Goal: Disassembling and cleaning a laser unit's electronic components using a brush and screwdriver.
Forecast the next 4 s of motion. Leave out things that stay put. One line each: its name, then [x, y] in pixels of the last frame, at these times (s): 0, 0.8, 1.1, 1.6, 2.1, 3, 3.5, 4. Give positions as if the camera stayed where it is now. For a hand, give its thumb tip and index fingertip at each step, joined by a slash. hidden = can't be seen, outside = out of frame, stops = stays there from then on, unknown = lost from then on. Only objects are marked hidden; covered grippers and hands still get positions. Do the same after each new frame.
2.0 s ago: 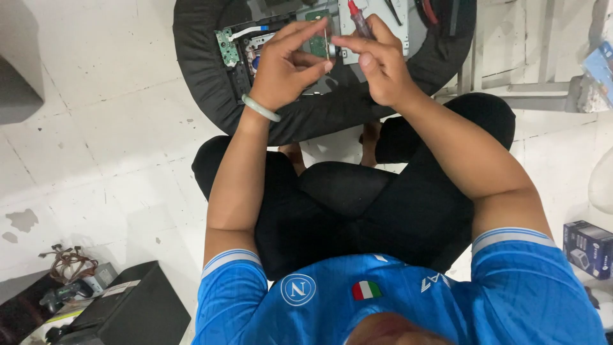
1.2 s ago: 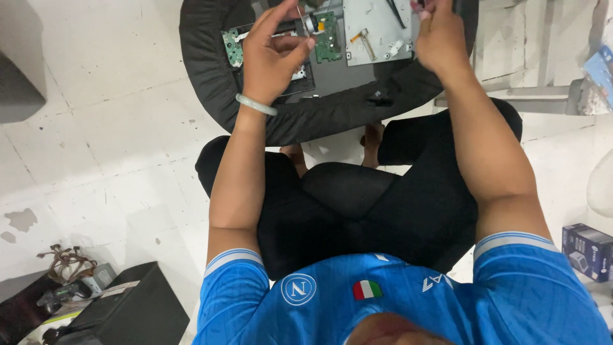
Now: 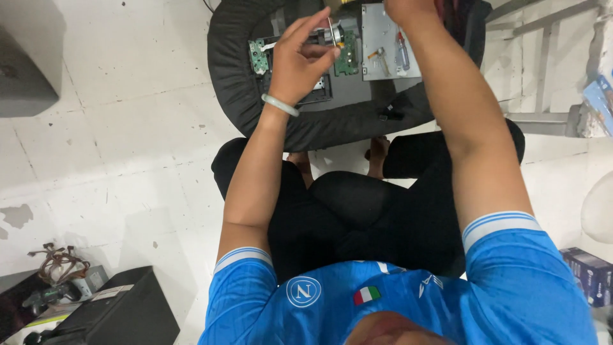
wooden paintbrush with red tip: hidden [387, 23] [371, 42] [376, 50] [370, 55] [388, 49] [378, 77] [382, 54]
right hand: [408, 7]/outside [385, 82]/[394, 29] [379, 73]/[388, 47] [389, 79]/[387, 61] [384, 81]/[383, 64] [387, 57]/[384, 34] [369, 78]/[364, 74] [379, 64]/[378, 40]

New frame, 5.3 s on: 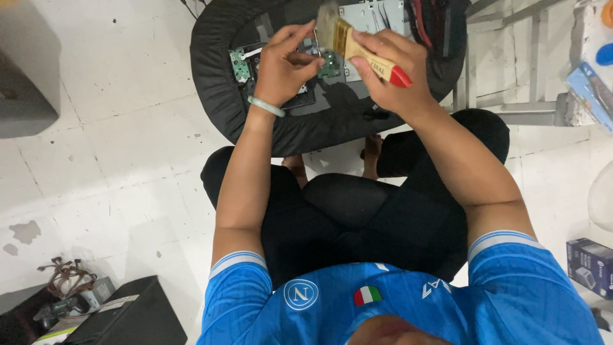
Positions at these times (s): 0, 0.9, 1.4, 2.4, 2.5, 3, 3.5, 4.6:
wooden paintbrush with red tip: [360, 50] [387, 37] [371, 52] [357, 62] [352, 79] [395, 39] [367, 48] [368, 49]
spindle motor on metal bracket: [318, 41] [322, 44] [324, 45] [321, 44] [318, 41] [328, 52] [329, 57] [319, 35]
left hand: [321, 59]/[314, 22] [315, 57]/[312, 26] [318, 55]/[315, 27] [323, 59]/[319, 27] [316, 55]/[313, 27] [322, 56]/[310, 22] [323, 60]/[309, 21] [322, 50]/[307, 34]
right hand: [352, 60]/[354, 34] [384, 33]/[383, 29] [367, 52]/[367, 43] [354, 67]/[357, 57] [348, 83]/[350, 77] [388, 40]/[395, 24] [362, 66]/[363, 50] [360, 56]/[364, 42]

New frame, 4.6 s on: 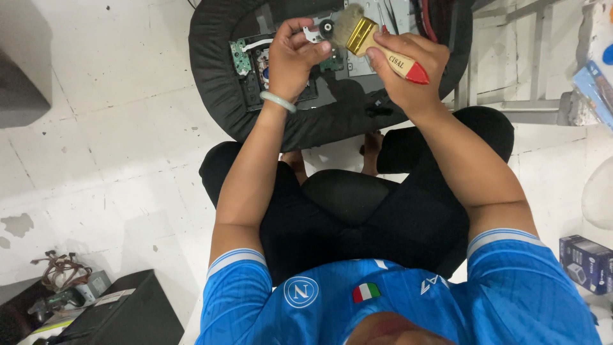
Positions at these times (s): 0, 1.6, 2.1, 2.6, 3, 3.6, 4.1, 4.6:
wooden paintbrush with red tip: [377, 45] hidden hidden hidden outside stops
spindle motor on metal bracket: [325, 29] [298, 31] [301, 34] [325, 49] [323, 50] [355, 66] [361, 55] [360, 50]
left hand: [327, 44]/[313, 28] [285, 24]/[287, 7] [289, 19]/[292, 25] [315, 31]/[317, 36] [317, 32]/[317, 36] [343, 55]/[342, 52] [349, 53]/[347, 41] [325, 44]/[328, 21]

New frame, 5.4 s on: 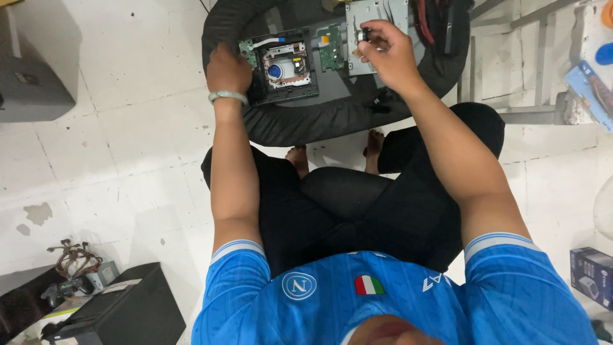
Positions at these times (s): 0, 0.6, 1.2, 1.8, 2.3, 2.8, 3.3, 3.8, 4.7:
spindle motor on metal bracket: [362, 36] [367, 34] [386, 19] [356, 44] [328, 63] [354, 45] [372, 40] [359, 43] [339, 41]
black optical drive assembly: [282, 68] [287, 65] [290, 30] [319, 23] [329, 27] [321, 31] [328, 33] [334, 42] [341, 48]
left hand: [243, 61]/[231, 57] [271, 62]/[231, 44] [244, 21]/[235, 22] [265, 30]/[263, 24] [282, 40]/[270, 29] [273, 40]/[263, 31] [275, 36]/[266, 25] [286, 40]/[276, 28] [296, 41]/[296, 27]
right hand: [361, 46]/[360, 29] [369, 40]/[367, 24] [383, 30]/[382, 9] [355, 60]/[357, 31] [323, 71]/[336, 59] [357, 50]/[362, 38] [385, 40]/[393, 22] [367, 45]/[361, 47] [350, 51]/[360, 47]

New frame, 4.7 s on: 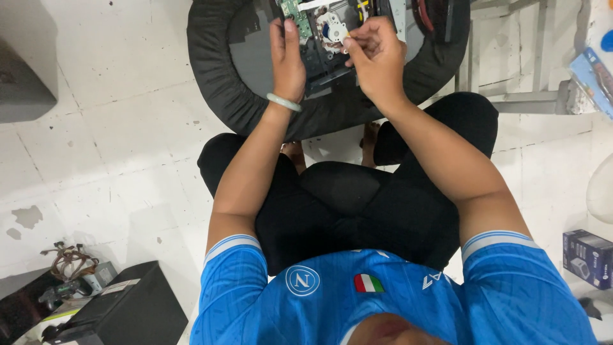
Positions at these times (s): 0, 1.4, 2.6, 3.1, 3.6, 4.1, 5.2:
spindle motor on metal bracket: [334, 29] [343, 35] [336, 41] [338, 42] [341, 44] [341, 42] [336, 42]
black optical drive assembly: [335, 34] [346, 41] stops
left hand: [288, 29]/[287, 13] [300, 32]/[305, 30] [302, 32]/[307, 37] [303, 32]/[309, 37] [307, 32]/[313, 34] [308, 31]/[313, 37] [303, 32]/[309, 36]
right hand: [347, 39]/[357, 34] [351, 36]/[349, 39] [344, 40]/[344, 39] [346, 39]/[345, 39] [349, 39]/[348, 43] [351, 38]/[349, 41] [342, 45]/[347, 34]

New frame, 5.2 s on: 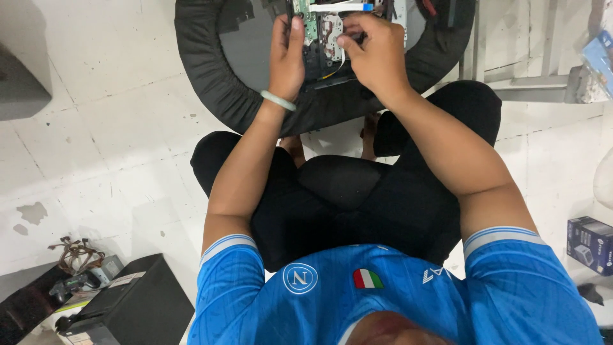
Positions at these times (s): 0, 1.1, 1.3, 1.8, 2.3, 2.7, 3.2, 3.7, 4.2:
spindle motor on metal bracket: [331, 34] [328, 35] [329, 38] [334, 34] [346, 27] [341, 33] [349, 35] [354, 36] [346, 37]
left hand: [295, 25]/[302, 28] [285, 33]/[291, 23] [285, 34]/[291, 22] [291, 29]/[299, 34] [289, 28]/[295, 35] [295, 30]/[303, 36] [290, 27]/[296, 28] stops
right hand: [338, 37]/[343, 24] [334, 36]/[335, 19] [335, 39]/[337, 22] [345, 35]/[343, 30] [354, 28]/[353, 27] [351, 34]/[350, 32] [358, 32]/[358, 6] [358, 39]/[361, 2] [354, 42]/[364, 39]

